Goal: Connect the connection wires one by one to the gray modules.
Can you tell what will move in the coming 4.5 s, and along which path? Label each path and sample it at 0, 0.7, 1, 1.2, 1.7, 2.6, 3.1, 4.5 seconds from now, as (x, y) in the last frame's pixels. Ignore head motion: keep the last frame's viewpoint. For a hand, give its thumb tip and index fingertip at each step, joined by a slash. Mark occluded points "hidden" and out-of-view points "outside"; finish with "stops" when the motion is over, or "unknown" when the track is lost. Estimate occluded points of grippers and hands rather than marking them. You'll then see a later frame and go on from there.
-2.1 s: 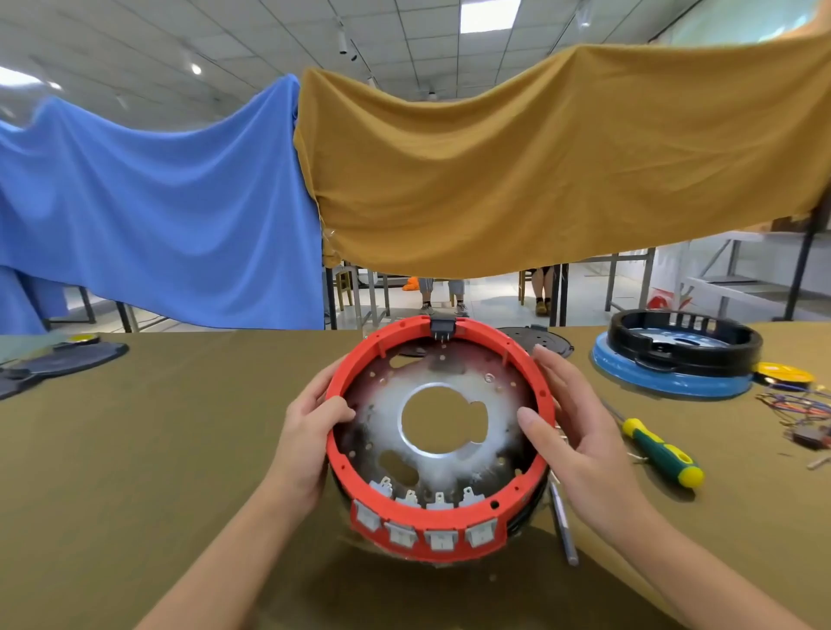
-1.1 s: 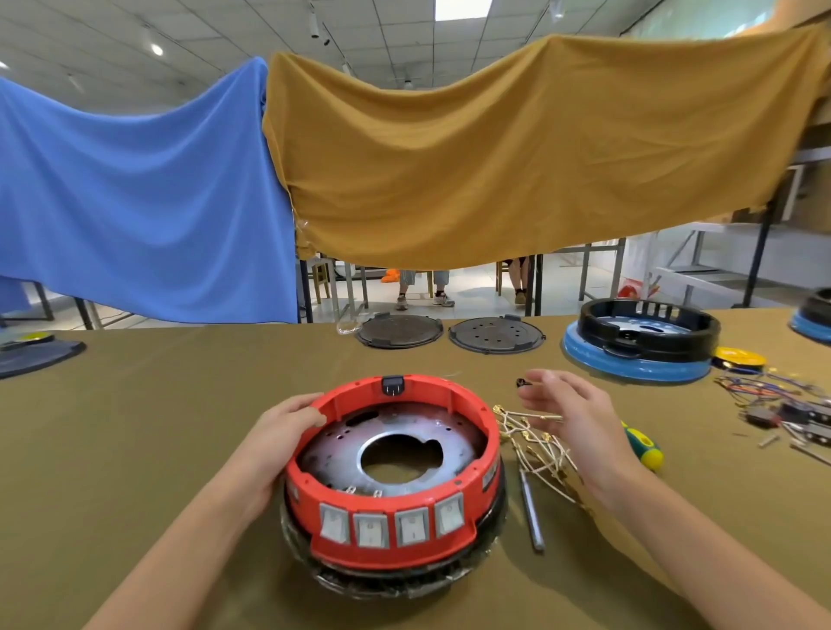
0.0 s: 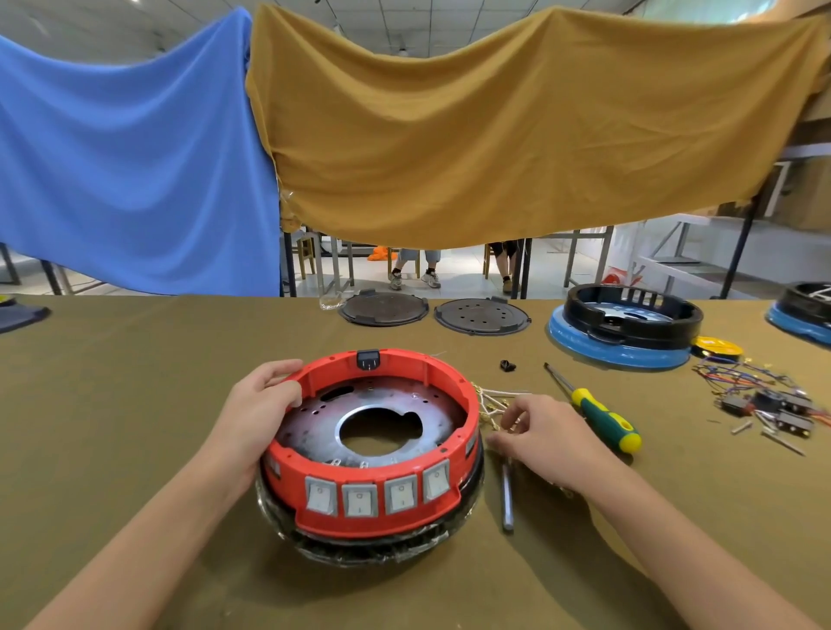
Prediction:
white connection wire with several brass terminals: hidden hidden hidden (515, 421) (500, 366) (479, 340) (380, 314) (371, 341)
left hand: (294, 403)/(312, 367) (291, 408)/(315, 366) (289, 412)/(313, 367) (288, 412)/(310, 369) (290, 409)/(311, 369) (312, 375)/(316, 345) (374, 306)/(390, 284) (342, 346)/(347, 345)
right hand: (485, 430)/(498, 424) (511, 399)/(506, 389) (529, 433)/(501, 417) (535, 419)/(507, 416) (526, 373)/(518, 367) (530, 299)/(526, 288) (396, 282)/(394, 277) (413, 351)/(400, 333)

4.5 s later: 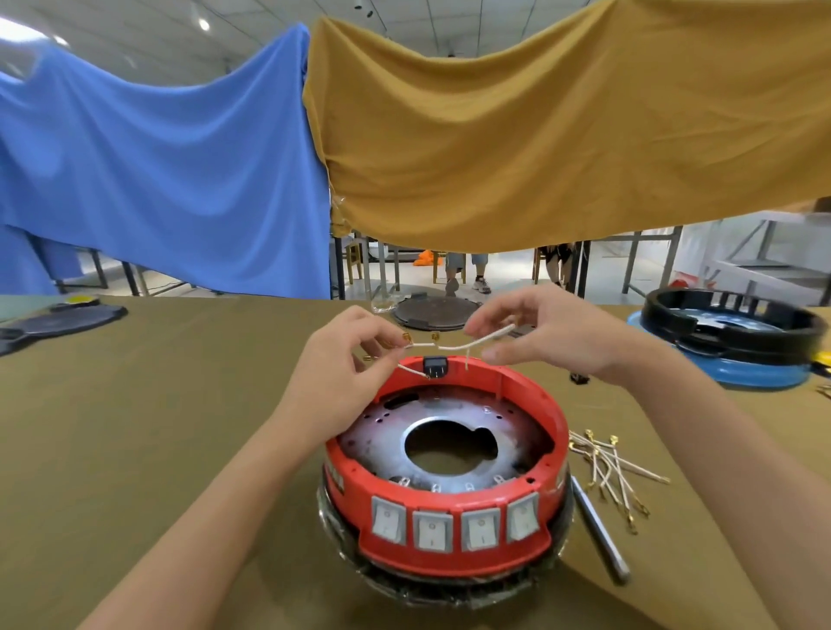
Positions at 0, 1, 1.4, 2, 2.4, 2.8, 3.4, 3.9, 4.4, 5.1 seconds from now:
red plastic ring housing with gray modules and black base: (447, 474) (447, 474) (443, 465) (443, 473) (436, 495) (462, 505) (449, 474) stops
white connection wire with several brass terminals: (435, 347) (428, 398) (455, 381) (464, 382) (441, 393) (430, 402) (415, 417) (412, 411) (406, 401) (406, 412)
left hand: (403, 352)/(409, 351) (386, 371)/(359, 341) (344, 397)/(364, 377) (342, 409)/(366, 387) (373, 389)/(361, 360) (366, 401)/(387, 372) (359, 379)/(378, 367) (412, 385)/(410, 387) (397, 388)/(388, 411) (403, 387)/(388, 415)
right hand: (481, 359)/(468, 338) (450, 334)/(447, 332) (484, 319)/(469, 318) (481, 301)/(480, 308) (464, 325)/(462, 330) (464, 332)/(458, 337) (456, 358)/(443, 378) (450, 340)/(449, 349) (455, 381)/(466, 407) (445, 383)/(439, 381)

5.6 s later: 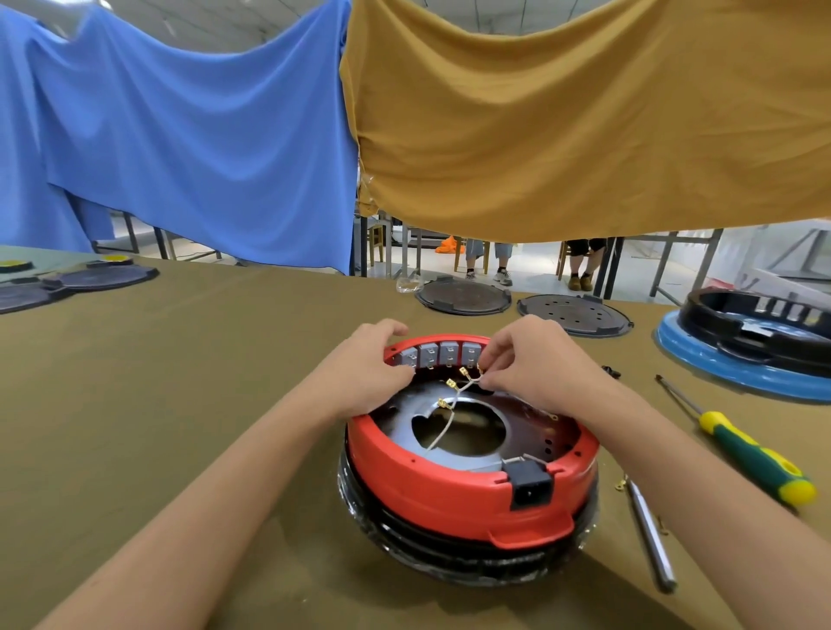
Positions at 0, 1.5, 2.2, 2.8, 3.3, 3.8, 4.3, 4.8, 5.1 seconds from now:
red plastic ring housing with gray modules and black base: (469, 455) (498, 493) stops
white connection wire with several brass terminals: (451, 416) (459, 451) (456, 450) (452, 451) (442, 450) (436, 450) (444, 452) (432, 452) (430, 452)
left hand: (408, 366)/(413, 330) (423, 396)/(449, 365) stops
right hand: (480, 382)/(479, 369) (476, 404)/(477, 398) (478, 403)/(478, 402) (471, 411)/(479, 401) (476, 400)/(485, 389) (479, 396)/(489, 389) (465, 411)/(462, 398) (461, 403)/(450, 397) (458, 403)/(449, 394)

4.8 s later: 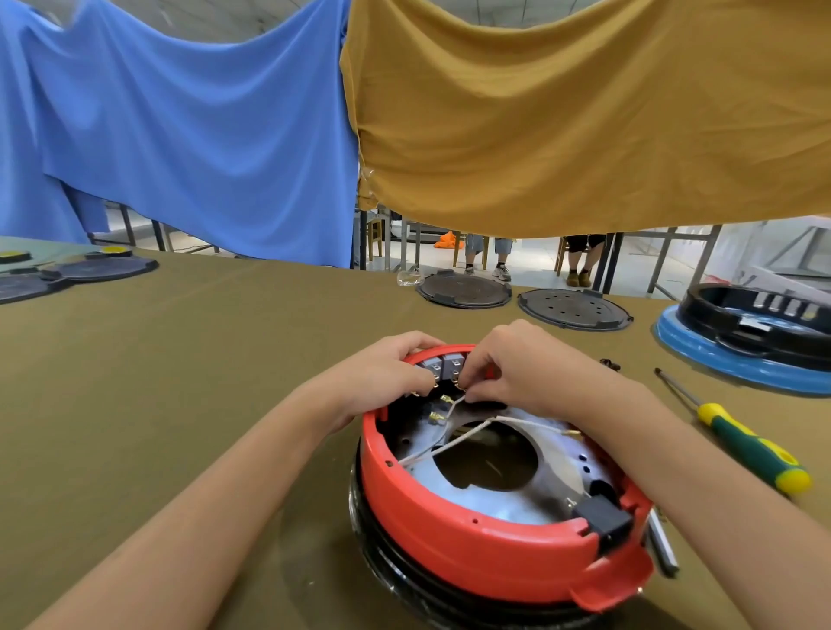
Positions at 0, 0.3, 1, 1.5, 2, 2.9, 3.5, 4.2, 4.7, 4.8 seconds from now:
red plastic ring housing with gray modules and black base: (499, 482) (499, 482) (500, 483) (500, 482) (499, 483) (498, 482) (497, 479) (492, 497) stops
white connection wire with several brass terminals: (435, 442) (433, 441) (427, 431) (427, 431) (425, 427) (421, 429) (424, 429) (424, 434) (428, 446) (427, 442)
right hand: (464, 393)/(453, 387) (461, 393)/(452, 384) (455, 388)/(450, 385) (453, 388)/(462, 390) (450, 386)/(460, 389) (451, 398)/(442, 392) (447, 403)/(437, 391) (449, 400)/(457, 402) (446, 408)/(458, 410) (446, 406)/(456, 411)

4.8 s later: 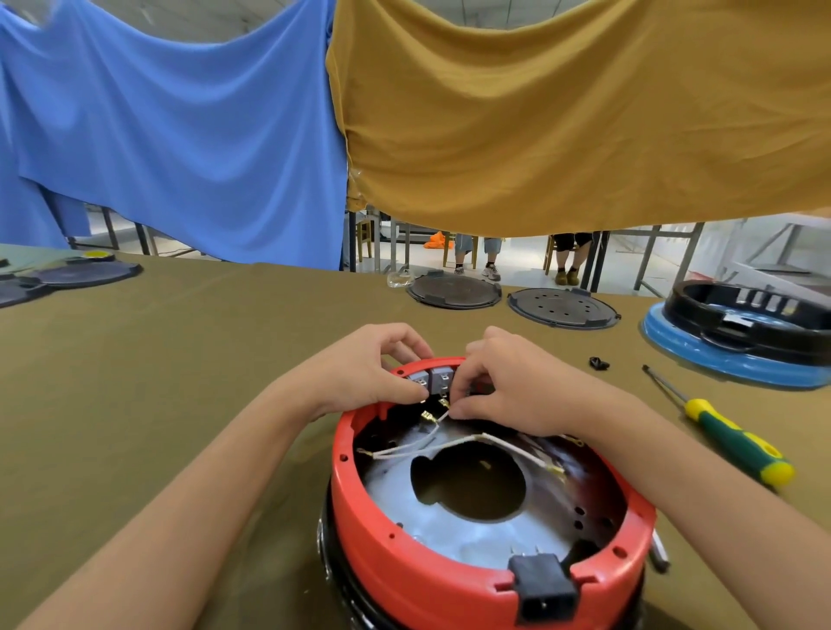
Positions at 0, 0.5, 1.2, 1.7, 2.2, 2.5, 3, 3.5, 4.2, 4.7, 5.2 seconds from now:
red plastic ring housing with gray modules and black base: (488, 499) (488, 500) (487, 500) (486, 499) (485, 499) (484, 500) (469, 494) (485, 499) stops
white connection wire with several brass terminals: (421, 444) (414, 438) (414, 435) (414, 433) (410, 437) (410, 436) (413, 413) (429, 416) (426, 421) (429, 420) (423, 425)
left hand: (427, 391)/(434, 361) (427, 390)/(436, 361) (428, 391)/(437, 360) (427, 391)/(432, 364) (426, 393)/(430, 367) (405, 390)/(424, 366) (418, 374)/(423, 352) stops
right hand: (439, 408)/(449, 412) (441, 406)/(453, 412) (441, 401)/(457, 413) (440, 397)/(458, 411) (435, 393)/(456, 402) (442, 385)/(455, 393) (444, 397)/(439, 389) (454, 413)/(455, 406) (451, 407)/(463, 418) (440, 416)/(465, 420) (442, 409)/(470, 419)

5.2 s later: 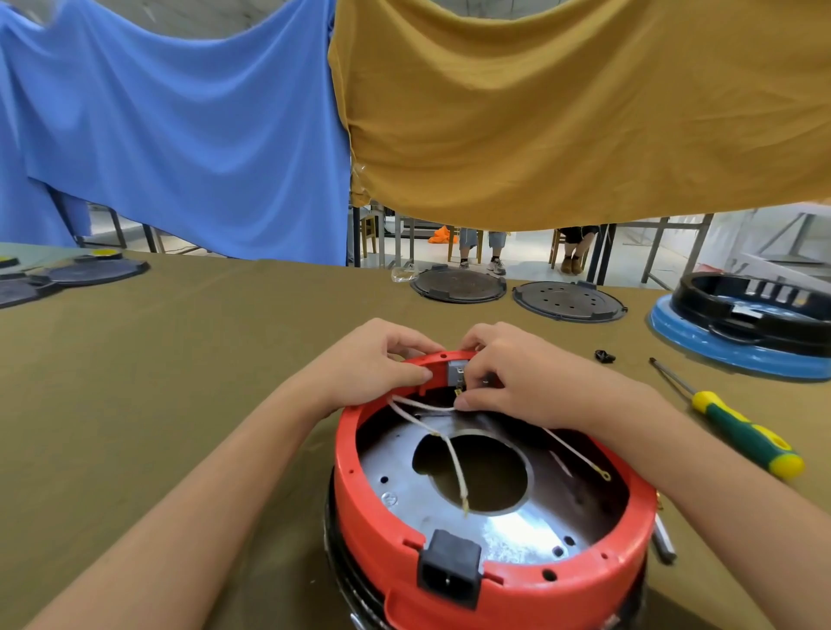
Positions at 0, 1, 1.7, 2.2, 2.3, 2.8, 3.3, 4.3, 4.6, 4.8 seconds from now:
white connection wire with several brass terminals: (427, 418) (436, 437) (431, 442) (431, 443) (431, 442) (425, 446) (430, 444) (437, 439) stops
left hand: (425, 374)/(448, 358) (447, 401)/(452, 407) (445, 406)/(466, 409) (445, 404)/(465, 402) (443, 402)/(463, 400) (443, 406)/(463, 406) (446, 409)/(464, 407) (443, 400)/(469, 406) (447, 407)/(453, 373) (442, 403)/(452, 374)
right hand: (446, 402)/(475, 413) (458, 402)/(459, 393) (464, 401)/(449, 397) (463, 402)/(461, 402) (462, 400)/(460, 402) (466, 404)/(471, 412) (456, 406)/(470, 407) (454, 398)/(470, 404) (453, 400)/(471, 358) (454, 395)/(461, 360)

